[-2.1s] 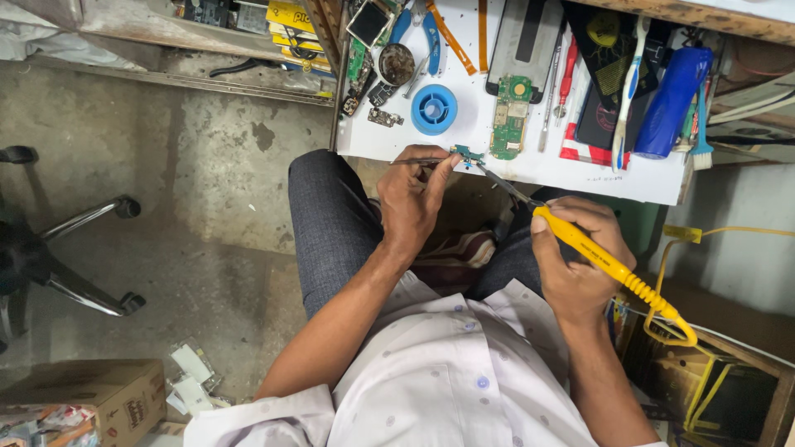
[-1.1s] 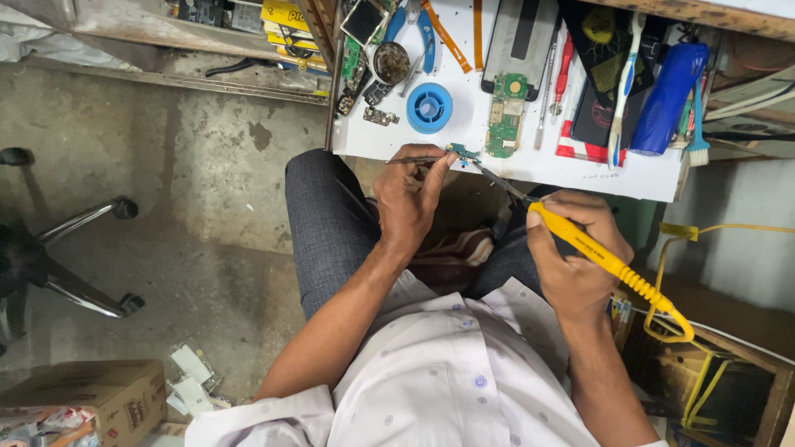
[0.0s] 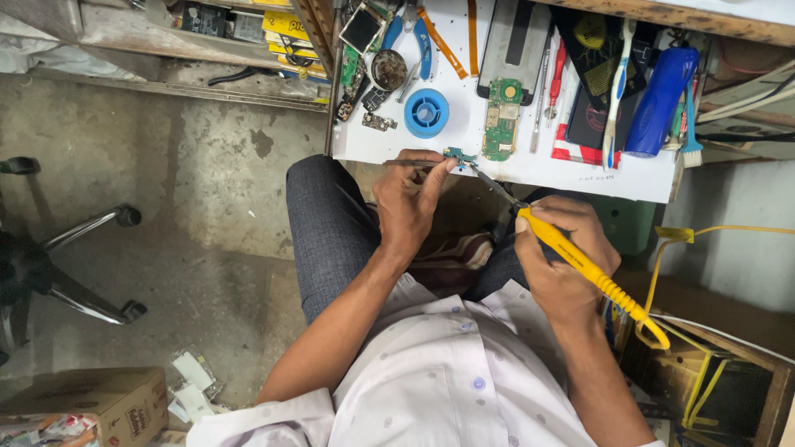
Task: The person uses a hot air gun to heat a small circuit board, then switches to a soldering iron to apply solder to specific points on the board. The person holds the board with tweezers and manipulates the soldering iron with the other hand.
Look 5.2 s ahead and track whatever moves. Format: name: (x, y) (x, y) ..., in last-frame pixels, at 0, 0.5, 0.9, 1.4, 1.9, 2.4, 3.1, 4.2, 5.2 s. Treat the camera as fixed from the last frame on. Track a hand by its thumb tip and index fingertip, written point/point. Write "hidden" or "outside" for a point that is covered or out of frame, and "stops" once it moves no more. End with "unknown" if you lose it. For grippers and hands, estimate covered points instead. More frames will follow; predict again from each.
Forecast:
yellow soldering iron: (560, 245) (589, 241) (583, 236) (583, 233) (572, 222) (574, 209) (569, 204) (585, 228) (571, 235)
right hand: (523, 218)/(542, 212) (550, 219)/(573, 212) (544, 217)/(566, 208) (541, 212)/(561, 205) (531, 202)/(547, 194) (530, 197)/(549, 187) (527, 194)/(546, 185) (547, 213)/(569, 205) (534, 213)/(550, 208)

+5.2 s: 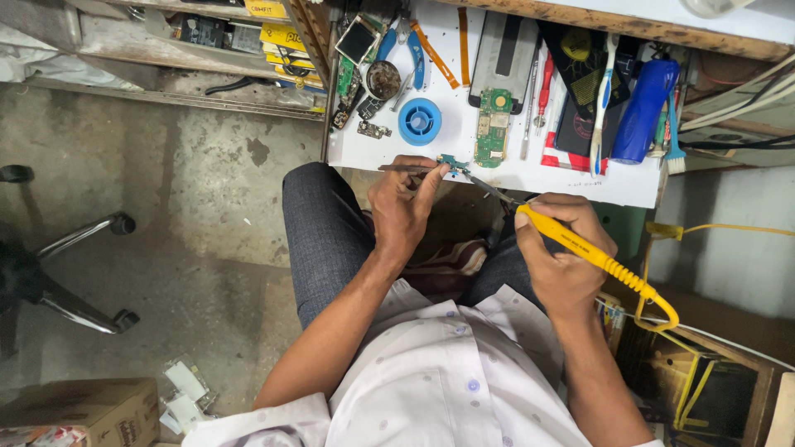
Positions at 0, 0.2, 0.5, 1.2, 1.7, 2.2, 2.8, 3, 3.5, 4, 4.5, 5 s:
yellow soldering iron: (560, 235) (559, 238) (559, 237) (551, 248) (558, 246) (556, 242) (558, 241) (559, 239) (557, 230) (557, 227) (559, 224) (563, 211)

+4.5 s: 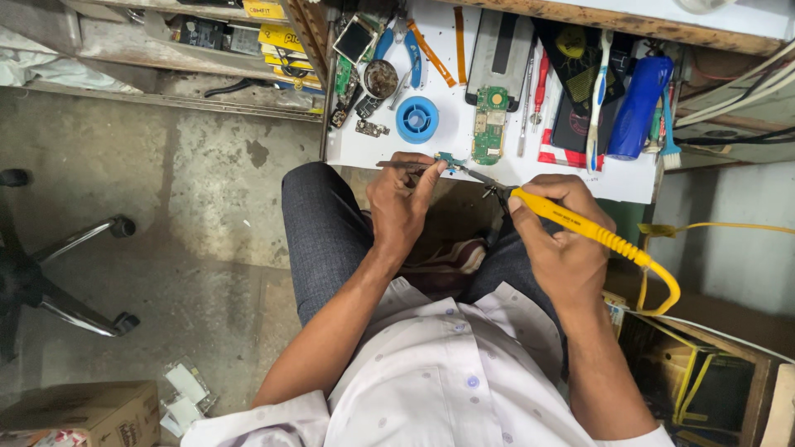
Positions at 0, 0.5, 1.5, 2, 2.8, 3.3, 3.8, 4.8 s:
yellow soldering iron: (556, 214) (561, 201) (570, 231) (566, 227) (557, 224) (557, 232) (597, 239) (584, 238)
left hand: (441, 166)/(430, 163) (440, 167)/(428, 164) (441, 168)/(429, 164) (441, 167)/(431, 163) (440, 167)/(430, 164) (439, 168)/(429, 165) (440, 169)/(429, 167) (432, 163)/(416, 154)
right hand: (515, 200)/(531, 192) (518, 193)/(532, 185) (533, 213)/(551, 208) (529, 212)/(546, 204) (521, 207)/(534, 201) (520, 214)/(535, 207) (557, 216)/(579, 215) (548, 221)/(571, 217)

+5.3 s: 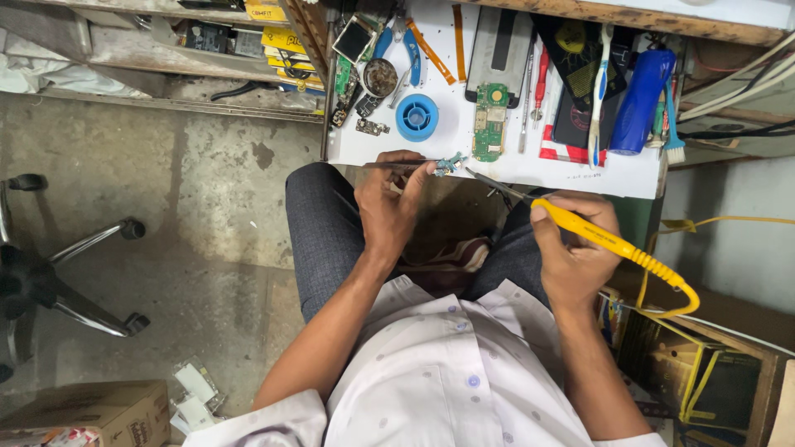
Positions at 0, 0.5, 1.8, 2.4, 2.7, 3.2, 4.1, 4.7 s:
yellow soldering iron: (575, 225) (572, 220) (603, 230) (598, 231) (598, 229) (576, 227) (566, 229) (560, 228)
metal tweezers: (399, 165) (387, 172) (391, 163) (397, 175) (401, 169) (403, 152) (414, 147) (415, 147)
left hand: (431, 166)/(417, 157) (418, 172)/(406, 167) (421, 164)/(408, 157) (426, 175)/(414, 168) (430, 171)/(417, 164) (431, 153)/(420, 147) (444, 147)/(435, 144) (444, 148)/(435, 145)
right hand: (537, 210)/(559, 203) (533, 202)/(554, 194) (567, 208)/(593, 204) (562, 210)/(587, 206) (561, 209)/(586, 205) (539, 210)/(559, 205) (527, 207)/(542, 201) (521, 206)/(535, 200)

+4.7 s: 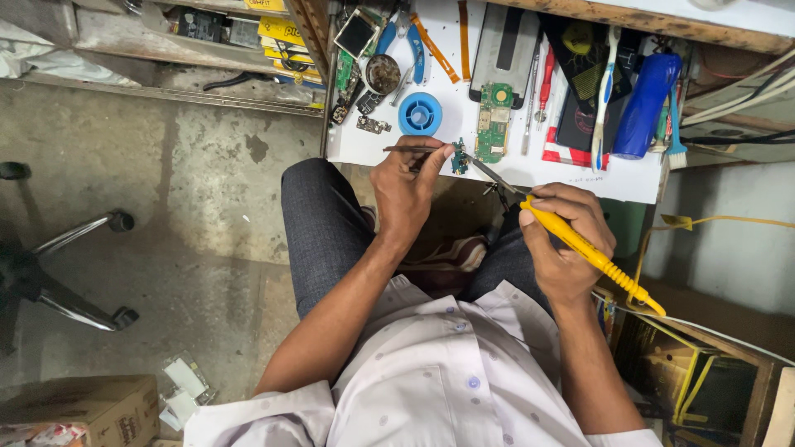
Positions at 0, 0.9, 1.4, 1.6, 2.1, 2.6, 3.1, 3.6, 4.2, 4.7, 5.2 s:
yellow soldering iron: (564, 232) (560, 212) (560, 188) (562, 170) (567, 163) (567, 160) (637, 180) (602, 167) (569, 148) stops
right hand: (525, 210)/(540, 204) (521, 195)/(530, 186) (520, 178)/(532, 171) (521, 168)/(534, 162) (522, 165)/(536, 155) (520, 161)/(533, 153) (599, 163)/(618, 160) (577, 147)/(587, 147) (540, 133)/(547, 126) stops

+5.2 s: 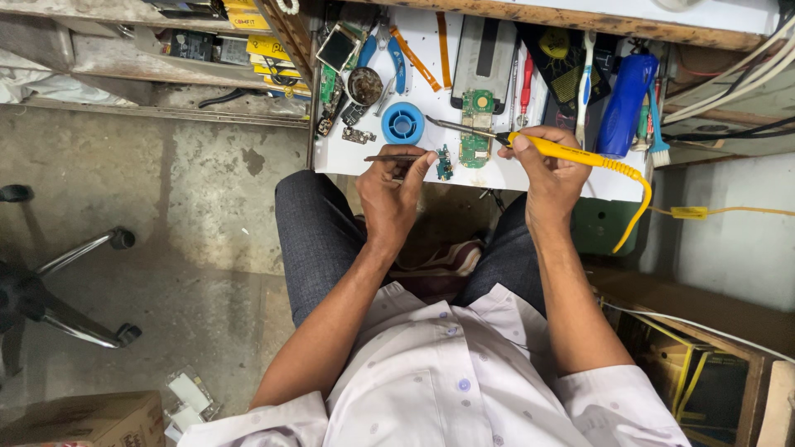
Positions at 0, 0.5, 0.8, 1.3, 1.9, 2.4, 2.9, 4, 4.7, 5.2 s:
yellow soldering iron: (548, 148) (592, 164) (590, 204) (573, 209) (569, 206) (562, 198) (558, 180) (558, 191) stops
right hand: (519, 135)/(525, 129) (569, 153)/(578, 144) (554, 189)/(570, 185) (535, 195)/(548, 189) (530, 190)/(543, 187) (523, 182)/(534, 178) (517, 170)/(524, 168) (518, 176)/(524, 176) stops

